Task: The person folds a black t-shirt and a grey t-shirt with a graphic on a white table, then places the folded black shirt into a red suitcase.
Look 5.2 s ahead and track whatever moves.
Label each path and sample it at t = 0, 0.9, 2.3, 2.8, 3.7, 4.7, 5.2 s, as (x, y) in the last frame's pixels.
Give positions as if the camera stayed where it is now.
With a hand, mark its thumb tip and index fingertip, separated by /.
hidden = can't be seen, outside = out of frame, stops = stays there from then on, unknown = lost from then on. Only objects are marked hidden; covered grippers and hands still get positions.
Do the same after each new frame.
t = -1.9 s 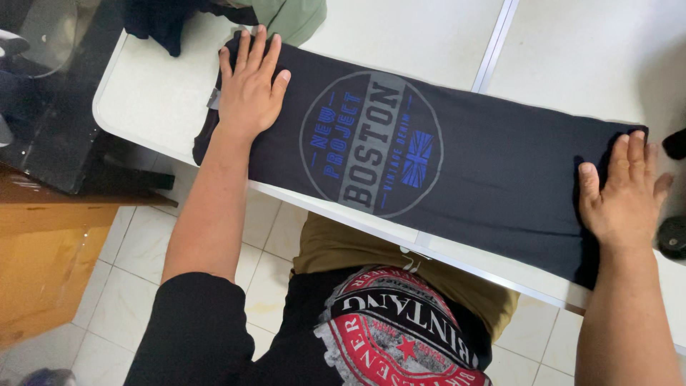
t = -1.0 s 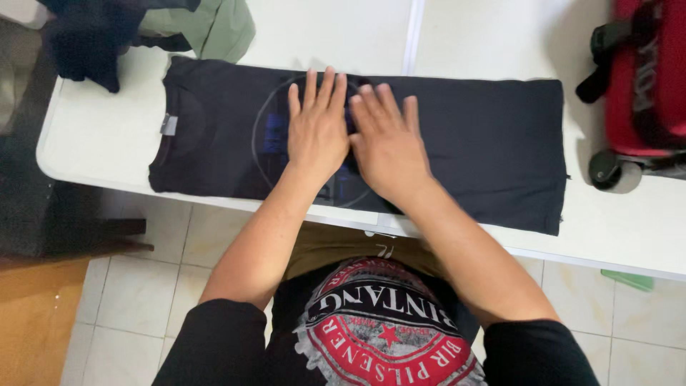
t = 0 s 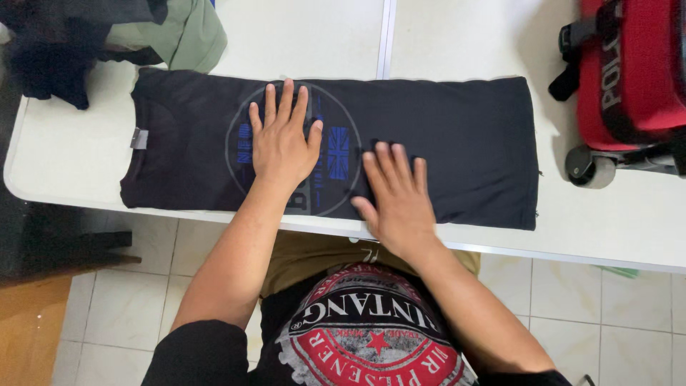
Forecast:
black t-shirt with Boston graphic: (332, 148) (332, 148) (368, 185) (374, 184) (380, 118) (363, 138) (355, 150)
left hand: (319, 125)/(302, 88) (270, 107)/(242, 75) (268, 164)/(260, 142) (263, 175)/(260, 160) (244, 144)/(252, 130) (131, 196)/(129, 176) (102, 195)/(114, 195)
right hand: (357, 198)/(372, 152) (432, 107)/(448, 72) (520, 166)/(529, 143) (532, 150)/(536, 140) (527, 160)/(536, 143) (504, 208)/(514, 189) (528, 220)/(526, 215)

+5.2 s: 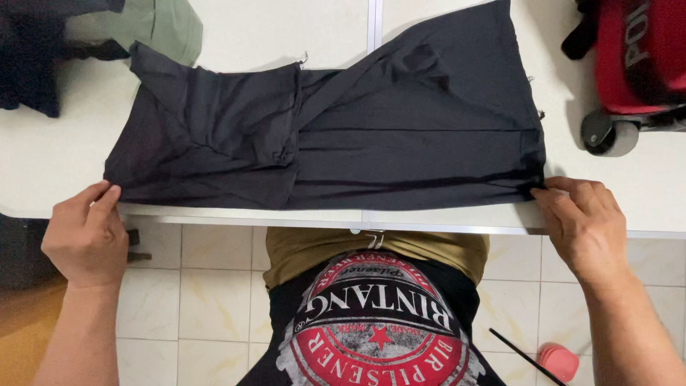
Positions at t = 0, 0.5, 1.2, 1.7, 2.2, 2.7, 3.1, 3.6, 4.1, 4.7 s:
black t-shirt with Boston graphic: (338, 134) (342, 134) (339, 140) (327, 121) (328, 130) (317, 137) (316, 142) (321, 135) (331, 134) (325, 132)
left hand: (100, 196)/(111, 196) (107, 206)/(116, 195) (121, 194)/(126, 188) (244, 129)/(219, 90) (247, 102)/(228, 67) (279, 95)/(261, 62) (283, 97)/(262, 59) (308, 130)/(300, 113) (288, 114)/(285, 112) (283, 119)/(280, 111)
right hand: (545, 197)/(542, 192) (535, 205)/(547, 197) (555, 194)/(548, 188) (492, 132)/(496, 108) (511, 63)/(506, 43) (536, 15)/(541, 5) (537, 157)/(538, 145) (515, 88)/(532, 78) (530, 67)/(542, 68) (530, 129)/(530, 119)

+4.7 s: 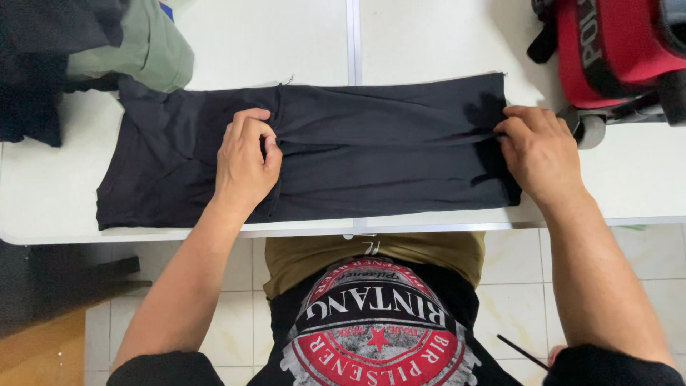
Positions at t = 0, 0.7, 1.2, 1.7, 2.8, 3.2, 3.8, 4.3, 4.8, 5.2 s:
black t-shirt with Boston graphic: (311, 152) (322, 151) (327, 144) (326, 138) (309, 136) (315, 131) (310, 131) (307, 143) (314, 151) (313, 146)
left hand: (270, 142)/(267, 135) (227, 120)/(200, 93) (143, 110)/(152, 94) (218, 128)/(206, 94) (240, 115)/(241, 85) (267, 136)/(244, 81) (261, 128)/(243, 82) (199, 116)/(201, 85) (178, 208)/(174, 180) (179, 213)/(170, 180)
right hand: (503, 139)/(502, 129) (454, 115)/(467, 82) (470, 106)/(486, 68) (473, 106)/(491, 66) (268, 149)/(259, 143) (286, 81)/(302, 77) (267, 108)/(265, 89) (276, 212)/(268, 198) (289, 195)/(280, 192) (302, 207)/(295, 202)

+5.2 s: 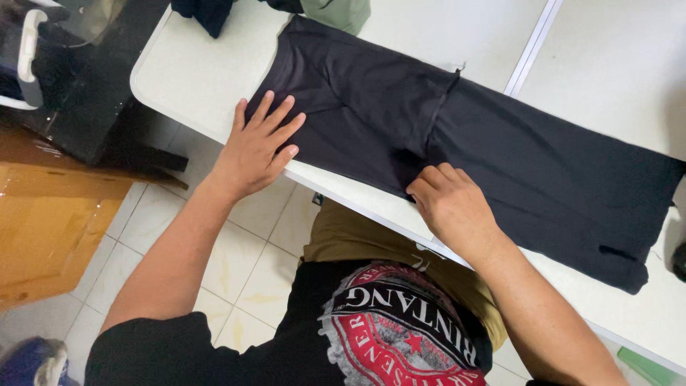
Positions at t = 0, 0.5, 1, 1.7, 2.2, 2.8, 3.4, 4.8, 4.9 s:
black t-shirt with Boston graphic: (456, 150) (451, 141) (451, 141) (451, 141) (451, 141) (437, 147) (443, 149) (451, 144) (445, 146)
left hand: (293, 151)/(300, 118) (332, 159)/(329, 122) (429, 157)/(438, 111) (433, 161)/(442, 116) (426, 161)/(437, 116) (519, 186)/(526, 134) (438, 84)/(454, 74) (486, 124)/(486, 80) (530, 116)/(524, 65)
right hand: (415, 200)/(413, 193) (458, 190)/(466, 181) (608, 154)/(629, 139) (603, 186)/(640, 161) (618, 213)/(675, 203) (608, 205)/(640, 219) (613, 211)/(638, 224) (623, 202)/(652, 211) (622, 201)/(649, 210)

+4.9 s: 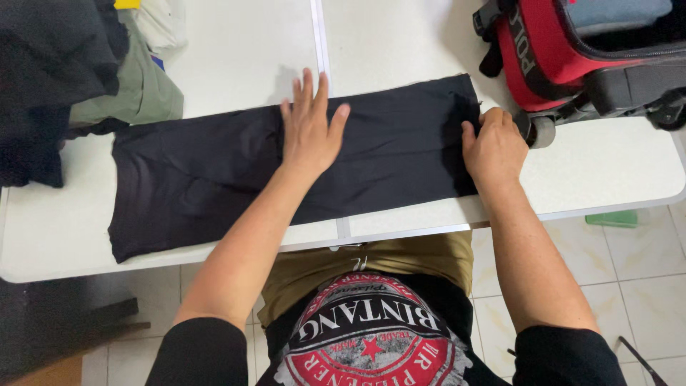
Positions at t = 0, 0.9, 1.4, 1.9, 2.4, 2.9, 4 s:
black t-shirt with Boston graphic: (300, 163) (290, 166) (297, 167) (298, 169) (252, 169) (244, 176) (254, 176)
left hand: (347, 105)/(321, 70) (373, 108)/(351, 80) (374, 109)/(353, 79) (391, 118)/(371, 84) (263, 103)/(299, 93) (238, 112)/(271, 99) (265, 115)/(254, 89)
right hand: (465, 125)/(484, 122) (468, 138)/(455, 140) (479, 119)/(458, 126) (491, 100)/(472, 85) (294, 156)/(296, 120) (268, 168)/(271, 127) (299, 195)/(292, 182)

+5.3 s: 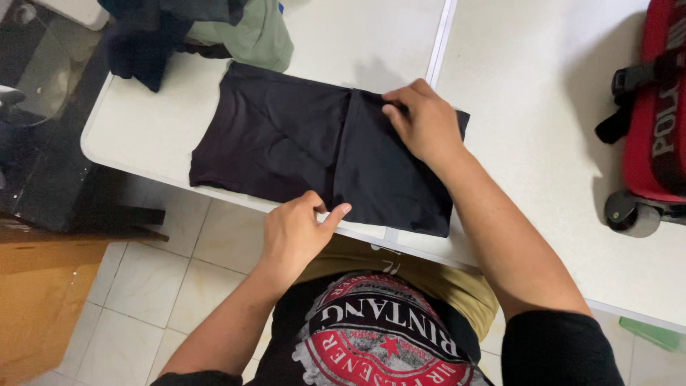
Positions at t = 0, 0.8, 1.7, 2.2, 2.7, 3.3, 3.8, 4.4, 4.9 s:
black t-shirt with Boston graphic: (330, 148) (320, 149) (317, 147) (314, 147) (328, 152) (394, 166) (353, 157) (397, 171) (400, 170)
left hand: (345, 208)/(319, 214) (325, 197)/(306, 191) (371, 147)/(357, 109) (371, 124)/(349, 87) (372, 115)/(358, 88) (414, 123)/(423, 100) (388, 122)/(433, 125) (483, 174)/(457, 128) (482, 170)/(457, 125)
right hand: (389, 111)/(390, 101) (348, 95)/(350, 90) (442, 145)/(465, 148) (435, 156)/(451, 149) (449, 160)/(434, 150) (522, 158)/(499, 136) (410, 130)/(396, 105) (543, 191)/(526, 177) (534, 111)/(552, 99)

